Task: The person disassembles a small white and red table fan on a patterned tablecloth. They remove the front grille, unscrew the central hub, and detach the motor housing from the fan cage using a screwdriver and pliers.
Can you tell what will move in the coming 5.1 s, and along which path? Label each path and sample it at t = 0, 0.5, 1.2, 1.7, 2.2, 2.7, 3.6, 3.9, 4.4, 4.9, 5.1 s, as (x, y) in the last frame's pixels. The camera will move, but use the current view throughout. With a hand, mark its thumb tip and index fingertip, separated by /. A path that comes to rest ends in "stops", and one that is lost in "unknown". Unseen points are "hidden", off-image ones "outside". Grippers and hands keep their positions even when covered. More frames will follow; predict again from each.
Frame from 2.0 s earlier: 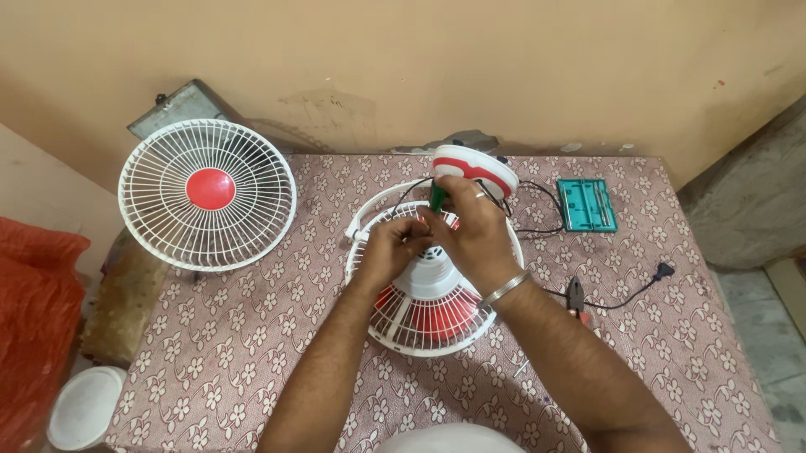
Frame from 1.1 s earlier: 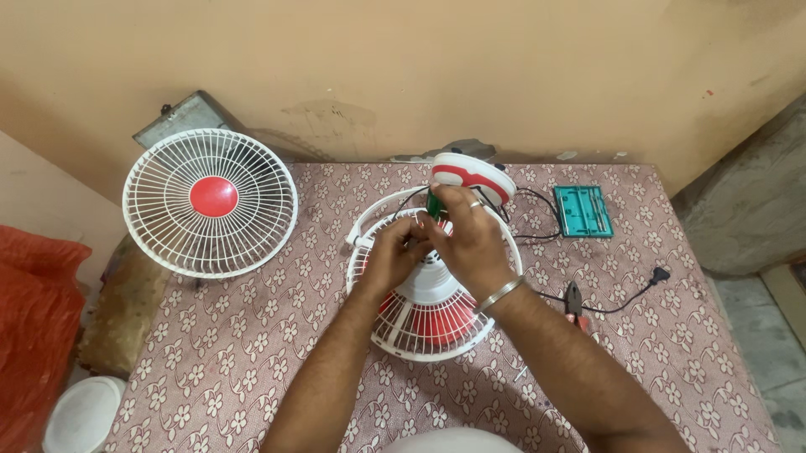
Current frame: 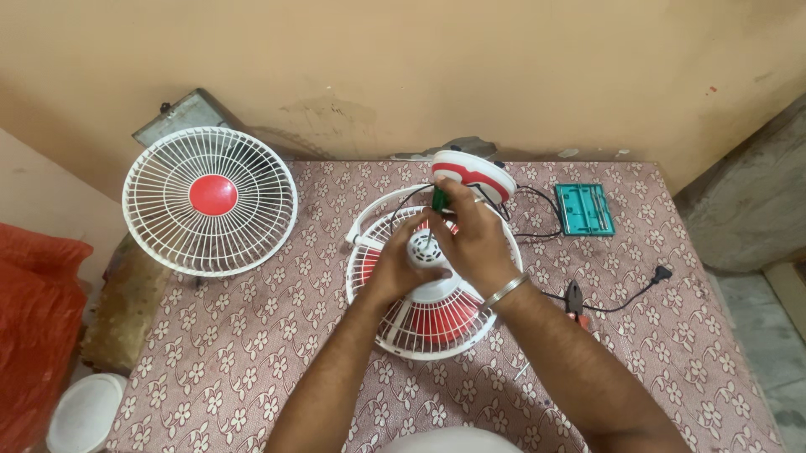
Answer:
green-handled screwdriver: (437, 206) (439, 203) (438, 205) (438, 220) (437, 234) (468, 228) (442, 222) (420, 203) (413, 200) (413, 207) (423, 197)
left hand: (447, 274)/(428, 216) (449, 275)/(418, 217) (449, 275)/(418, 216) (449, 275)/(422, 218) (451, 275)/(419, 213) (450, 275)/(420, 213) (450, 276)/(420, 217) (449, 276)/(419, 218) (450, 278)/(420, 219) (420, 236)/(424, 224) (427, 233)/(426, 223)
right hand: (430, 213)/(441, 180) (425, 204)/(434, 172) (419, 202)/(426, 175) (420, 225)/(420, 209) (434, 243)/(436, 234) (472, 219)/(484, 214) (431, 226)/(440, 214) (399, 204)/(416, 170) (410, 202)/(402, 168) (401, 213)/(396, 180) (410, 200)/(414, 168)

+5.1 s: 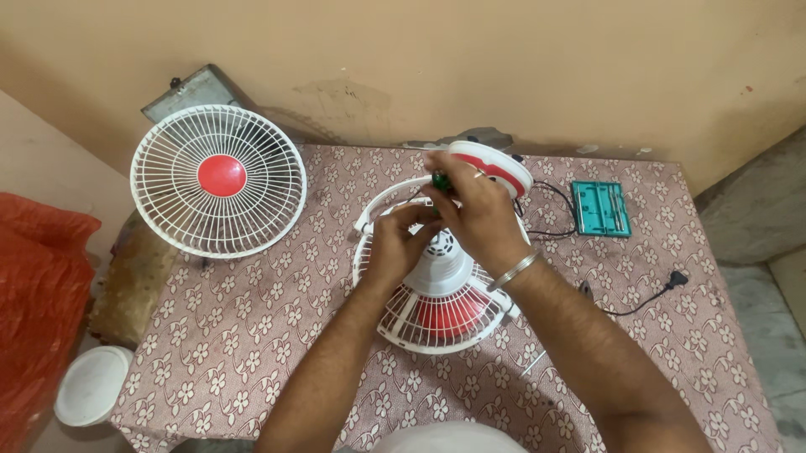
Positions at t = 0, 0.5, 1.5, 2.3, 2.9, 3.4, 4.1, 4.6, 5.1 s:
green-handled screwdriver: (441, 187) (450, 205) (463, 198) (526, 203) (543, 231) (560, 263) (555, 320) stops
red-handled pliers: (586, 292) (586, 292) (586, 292) (586, 292) (586, 292) (585, 303) (584, 312) (607, 316) (575, 269)
left hand: (439, 225)/(439, 214) (445, 218)/(450, 197) (448, 219)/(449, 194) (442, 245)/(440, 227) (441, 240)/(439, 234) (439, 238)/(433, 228) (435, 245)/(435, 225) (417, 271)/(414, 254) (428, 283)/(420, 261)
right hand: (427, 190)/(433, 157) (447, 191)/(447, 169) (454, 196)/(455, 163) (495, 201)/(498, 189) (520, 234)/(519, 226) (548, 275)/(563, 257) (570, 330)/(597, 323) (614, 322)/(601, 338) (572, 274)/(558, 263)

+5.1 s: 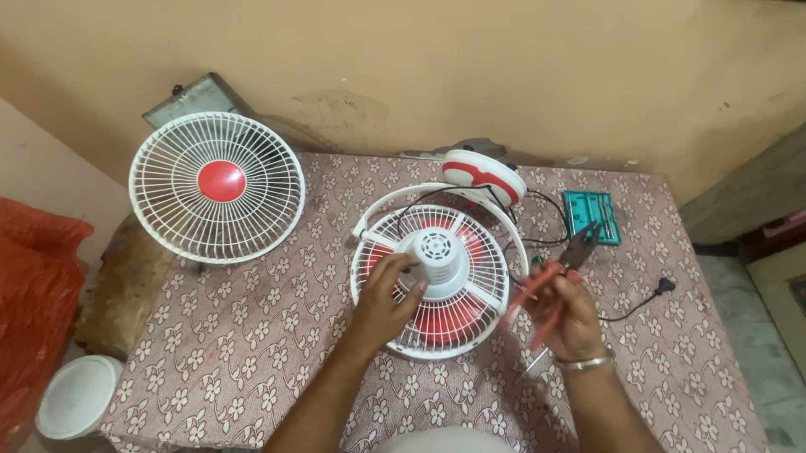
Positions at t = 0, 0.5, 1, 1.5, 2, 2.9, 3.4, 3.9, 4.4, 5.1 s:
green-handled screwdriver: (538, 263) (538, 263) (538, 263) (538, 263) (538, 263) (538, 263) (538, 263) (538, 263) (538, 263) (453, 259)
red-handled pliers: (560, 271) (531, 246) (479, 234) (473, 240) (487, 241) (520, 266) (609, 305) (623, 309) (598, 352) (618, 370)
left hand: (421, 285)/(413, 264) (445, 307)/(440, 289) (451, 322)/(446, 303) (424, 283)/(409, 264) (418, 283)/(404, 265) (350, 257)/(380, 242) (361, 280)/(380, 263) (355, 283)/(373, 265) (520, 351)/(523, 329) (581, 288)/(596, 272)
right hand: (560, 277)/(547, 266) (528, 256)/(530, 251) (490, 250)/(487, 242) (494, 255)/(490, 244) (487, 259)/(497, 269) (507, 283)/(506, 298) (606, 319)/(619, 328) (613, 320)/(631, 333) (587, 364)/(594, 366) (602, 381)/(608, 385)

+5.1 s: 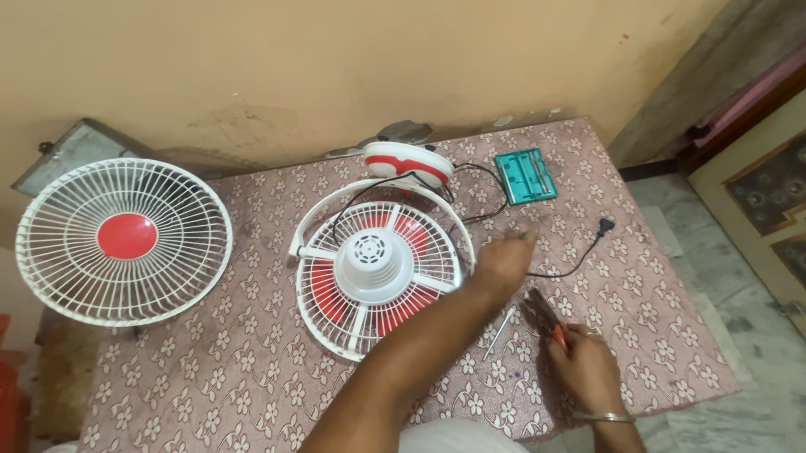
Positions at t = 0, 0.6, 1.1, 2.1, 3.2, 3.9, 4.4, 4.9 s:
green-handled screwdriver: (361, 273) (282, 286) (274, 280) (261, 273) (260, 252) (239, 260) (280, 238) (292, 239)
red-handled pliers: (555, 328) (467, 272) (418, 243) (415, 250) (424, 250) (422, 252) stops
white motor cover: (373, 263) (373, 263) (373, 263) (373, 263) (356, 259) (350, 267) stops
left hand: (515, 252)/(526, 233) (301, 289)/(254, 286) (297, 277)/(258, 267) (267, 268)/(235, 265) (273, 251)/(237, 234) (248, 255)/(207, 245) (301, 239)/(262, 212) (314, 238)/(282, 207)
right hand: (551, 337)/(558, 338) (467, 286)/(468, 278) (419, 255)/(435, 249) (417, 265)/(421, 258) (422, 267)/(427, 267) stops

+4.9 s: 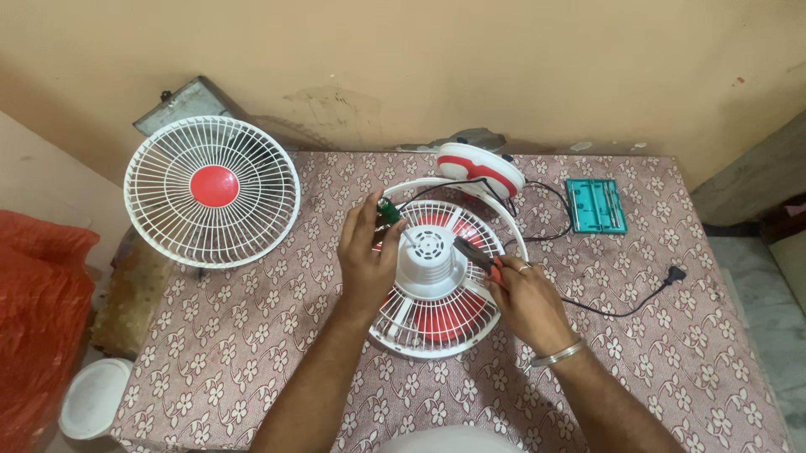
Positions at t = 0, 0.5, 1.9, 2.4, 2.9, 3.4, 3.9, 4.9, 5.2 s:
green-handled screwdriver: (393, 219) (351, 223) (443, 233) (513, 217) (610, 226) (624, 229) (568, 258) (490, 357) (486, 360)
red-handled pliers: (491, 268) (496, 270) (584, 308) (635, 343) (684, 367) (675, 358) (638, 310) (588, 351) (576, 348)
white motor cover: (428, 259) (429, 256) (520, 277) (593, 275) (646, 262) (637, 274) stops
left hand: (400, 224)/(381, 190) (349, 219)/(320, 200) (435, 225)/(427, 216) (506, 211)/(490, 200) (610, 224)/(584, 200) (620, 234)/(614, 209) (563, 264)/(550, 238) (480, 369)/(493, 350) (480, 375)/(484, 357)
right hand: (491, 282)/(495, 281) (488, 285)/(492, 292) (574, 317)/(564, 313) (627, 345)/(613, 341) (674, 368)/(658, 362) (659, 360)/(647, 361) (630, 308)/(625, 315) (576, 352)/(580, 384) (566, 351)/(569, 381)

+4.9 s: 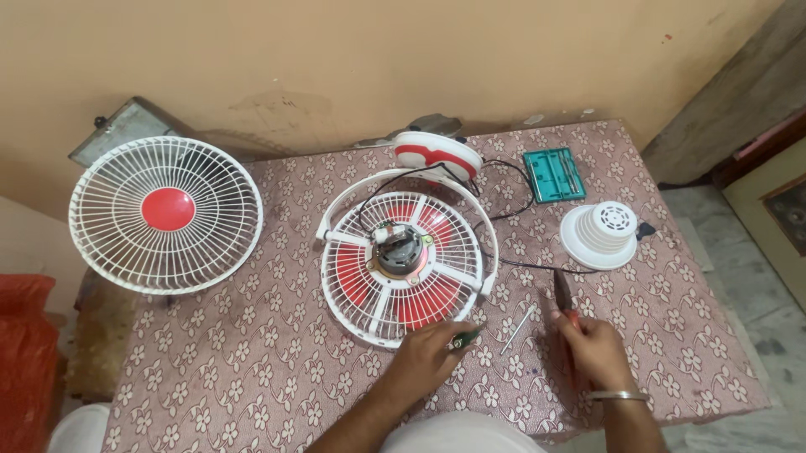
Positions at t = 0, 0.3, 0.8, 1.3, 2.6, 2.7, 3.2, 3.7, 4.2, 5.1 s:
green-handled screwdriver: (471, 336) (467, 340) (392, 331) (290, 305) (319, 316) (327, 318) (307, 307) (301, 232) (303, 242) (327, 290)
red-handled pliers: (567, 313) (555, 313) (533, 305) (530, 289) (487, 173) (481, 165) (496, 154) (518, 247) (511, 245) (506, 179)
white and red table fan body: (403, 257) (403, 257) (403, 257) (403, 257) (408, 247) (412, 246) (408, 240) (410, 242) (408, 243) (417, 240)
left hand: (464, 350)/(473, 329) (463, 356)/(465, 337) (388, 332)/(386, 316) (299, 287)/(303, 292) (349, 308)/(339, 300) (351, 313)/(336, 301) (322, 297)/(330, 300) (327, 226)/(321, 223) (328, 231)/(322, 235) (359, 284)/(347, 283)
right hand: (556, 316)/(564, 347) (546, 317)/(553, 346) (526, 313)/(519, 316) (522, 294)/(515, 309) (474, 197)/(478, 181) (474, 187)/(472, 180) (486, 178)/(482, 162) (500, 266)/(504, 267) (495, 270)/(503, 267) (499, 203)/(504, 201)

